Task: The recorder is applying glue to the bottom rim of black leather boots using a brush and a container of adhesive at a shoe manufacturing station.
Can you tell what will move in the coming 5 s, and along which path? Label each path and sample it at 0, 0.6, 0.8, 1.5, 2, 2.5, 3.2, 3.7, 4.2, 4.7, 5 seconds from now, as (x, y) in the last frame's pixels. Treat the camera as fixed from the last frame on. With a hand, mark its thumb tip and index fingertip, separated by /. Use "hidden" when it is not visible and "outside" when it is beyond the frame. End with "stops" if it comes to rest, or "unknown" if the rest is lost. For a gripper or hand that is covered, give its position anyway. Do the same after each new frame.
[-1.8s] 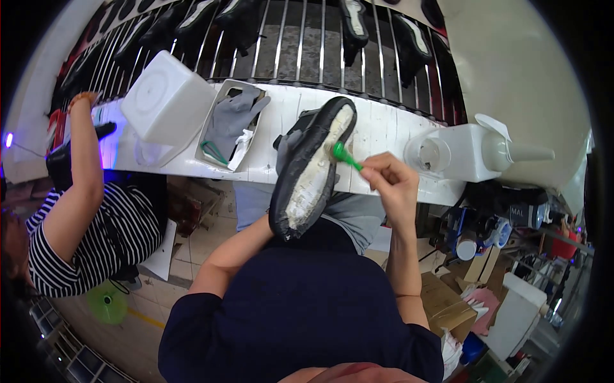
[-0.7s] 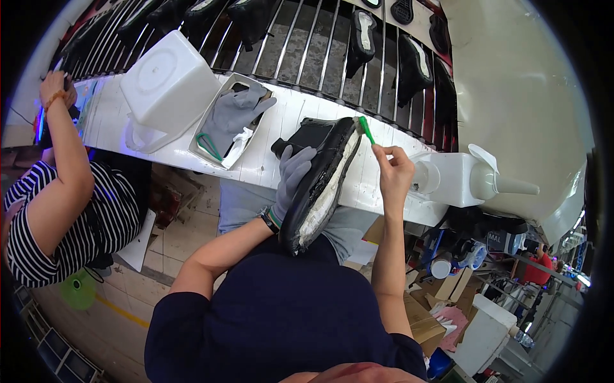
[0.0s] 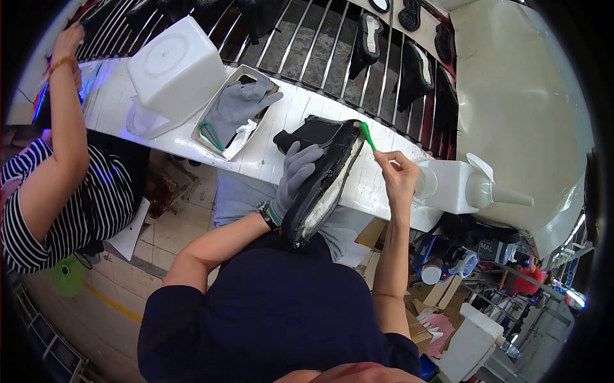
green glue brush: (371, 144) (319, 236) (364, 177) (357, 211) (375, 202) (412, 144) (378, 141) (419, 196) (407, 201) (378, 192) (381, 177)
black leather boot: (323, 180) (323, 176) (321, 177) (327, 185) (340, 186) (351, 160) (340, 145) (300, 122) (295, 154) (329, 159) (335, 159)
left hand: (328, 184)/(313, 165) (332, 185)/(314, 162) (335, 183)/(310, 152) (346, 191)/(349, 151) (332, 223)/(365, 172) (329, 194)/(355, 157) (314, 168)/(343, 142) (292, 141)/(294, 112) (284, 118)/(308, 126) (323, 123)/(331, 118) (335, 130)/(338, 115)
right hand: (377, 154)/(378, 161) (339, 233)/(345, 231) (363, 196)/(364, 196) (360, 219)/(368, 214) (387, 208)/(399, 201) (427, 160)/(434, 160) (400, 151)/(410, 145) (421, 205)/(424, 208) (412, 200)/(404, 200) (385, 199)/(391, 190) (386, 188)/(392, 180)

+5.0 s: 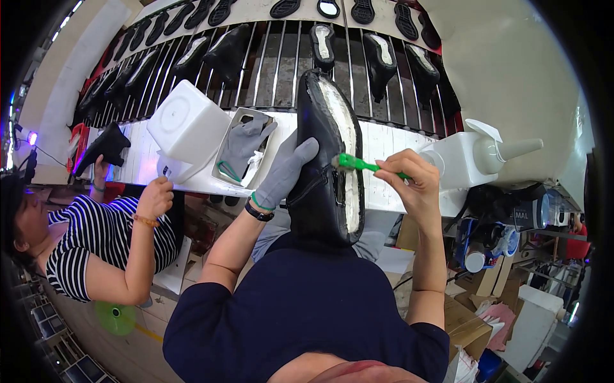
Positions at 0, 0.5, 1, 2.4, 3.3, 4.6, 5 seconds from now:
green glue brush: (368, 167) (365, 112) (360, 103) (352, 172) (340, 99) (355, 175) (352, 176)
black leather boot: (327, 163) (330, 167) (327, 167) (314, 148) (314, 147) (313, 170) (319, 191)
left hand: (314, 138)/(323, 126) (334, 162)/(326, 134) (330, 164)/(325, 134) (295, 127)/(303, 120) (289, 122)/(301, 122) (305, 124)/(323, 134) (329, 152)/(346, 155)
right hand: (376, 175)/(379, 167) (375, 121)/(380, 119) (375, 110)/(380, 107) (366, 171)/(370, 165) (354, 108)/(360, 110) (366, 177)/(366, 169) (362, 178)/(362, 169)

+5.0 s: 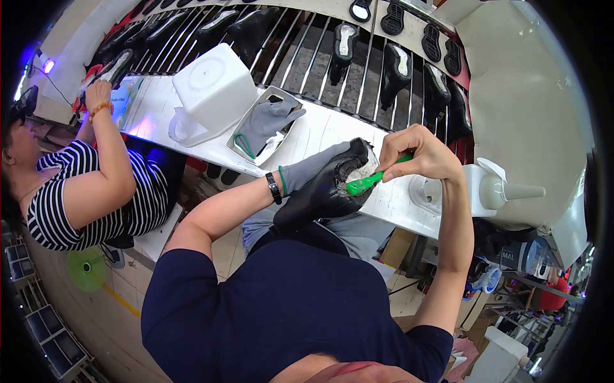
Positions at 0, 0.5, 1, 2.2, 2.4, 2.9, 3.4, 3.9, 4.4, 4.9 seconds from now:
green glue brush: (374, 178) (367, 172) (373, 179) (375, 149) (372, 159) (377, 112) (392, 113) (442, 198) (435, 208) (435, 208)
black leather boot: (331, 187) (331, 202) (330, 201) (333, 159) (330, 155) (337, 156) (328, 143) (292, 132) (306, 130) (352, 125)
left hand: (350, 151)/(365, 158) (358, 213)/(373, 200) (348, 216)/(371, 202) (324, 111)/(336, 123) (322, 111)/(333, 121) (329, 124)/(339, 121) (306, 110)/(322, 112) (258, 107)/(286, 100) (272, 110)/(292, 104) (317, 148)/(319, 116)
right hand: (384, 182)/(384, 174) (377, 177)/(378, 166) (381, 180)/(381, 171) (385, 158)/(389, 155) (383, 166)/(386, 163) (384, 127)/(390, 124) (394, 129)/(397, 127) (444, 208)/(448, 208) (396, 213)/(410, 190) (372, 162)/(374, 140)

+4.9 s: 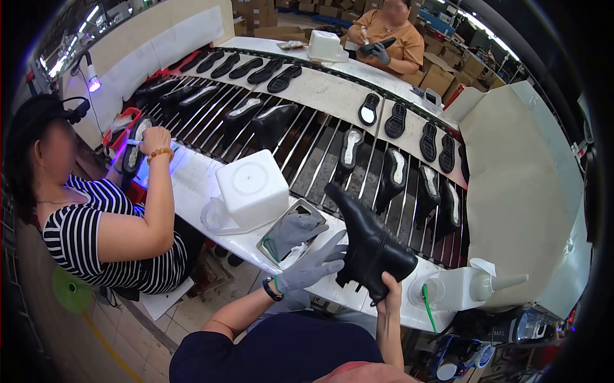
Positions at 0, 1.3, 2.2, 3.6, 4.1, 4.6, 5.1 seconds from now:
black leather boot: (370, 247) (297, 130) stops
black leather boot: (392, 177) (392, 171) (375, 247) (327, 255) stops
left hand: (342, 265)/(343, 235) (331, 282)/(338, 255) (362, 268)/(362, 240) (339, 275)/(333, 250) (340, 274)/(332, 250) (340, 276)/(334, 255) (340, 277)/(334, 256)
right hand: (381, 275)/(384, 254) (383, 176)/(409, 177) (420, 264)/(416, 235) (487, 312)/(492, 258) (420, 299)/(421, 299) (424, 311)/(432, 310) (408, 300)/(420, 291)

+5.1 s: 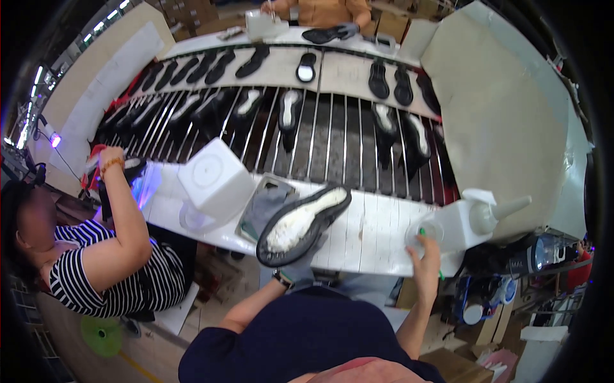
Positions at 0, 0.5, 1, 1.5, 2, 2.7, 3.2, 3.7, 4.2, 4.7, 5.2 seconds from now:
black leather boot: (303, 226) (302, 226) hidden hidden hidden hidden hidden hidden hidden hidden (290, 233)
right hand: (407, 250)/(417, 237) (407, 250)/(399, 223) (370, 239)/(372, 244) (355, 233)/(356, 239) (368, 217)/(365, 222) (353, 240)/(354, 243) (402, 217)/(397, 217) (354, 239)/(353, 243) (391, 242)/(390, 244) (432, 255)/(439, 251) (433, 255)/(436, 257)

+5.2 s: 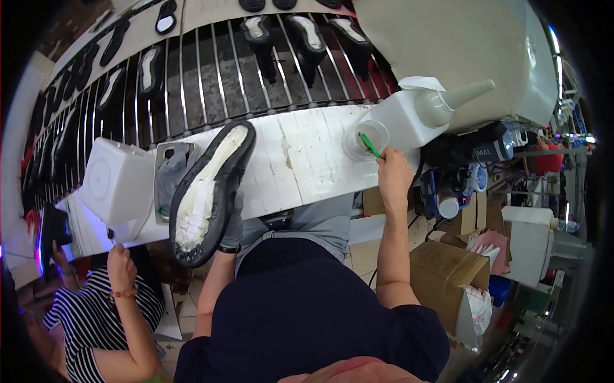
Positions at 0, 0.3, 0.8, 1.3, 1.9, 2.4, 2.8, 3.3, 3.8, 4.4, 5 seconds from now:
green glue brush: (373, 149) (377, 150) (303, 137) (257, 199) (272, 166) (278, 158) (282, 169) (280, 174) (276, 175) (261, 188) (224, 187)
black leather boot: (211, 192) (220, 187) (239, 196) (257, 195) (264, 197) (269, 192) (263, 197) (264, 196) (265, 192) (261, 182) (249, 173)
left hand: (240, 194)/(220, 179) (249, 187)/(228, 174) (214, 187)/(232, 166) (255, 200)/(251, 174) (268, 197)/(242, 177) (276, 195)/(243, 178) (280, 196)/(239, 190) (284, 201)/(243, 189) (277, 196)/(240, 177) (278, 181)/(256, 151) (265, 210)/(263, 154)
right hand: (380, 160)/(385, 161) (383, 160)/(381, 161) (317, 146)/(310, 139) (278, 202)/(276, 194) (292, 170)/(295, 167) (299, 162)/(301, 161) (301, 161)/(303, 164) (300, 177)/(303, 178) (298, 187)/(298, 187) (290, 185)/(292, 183) (268, 166)/(266, 158)

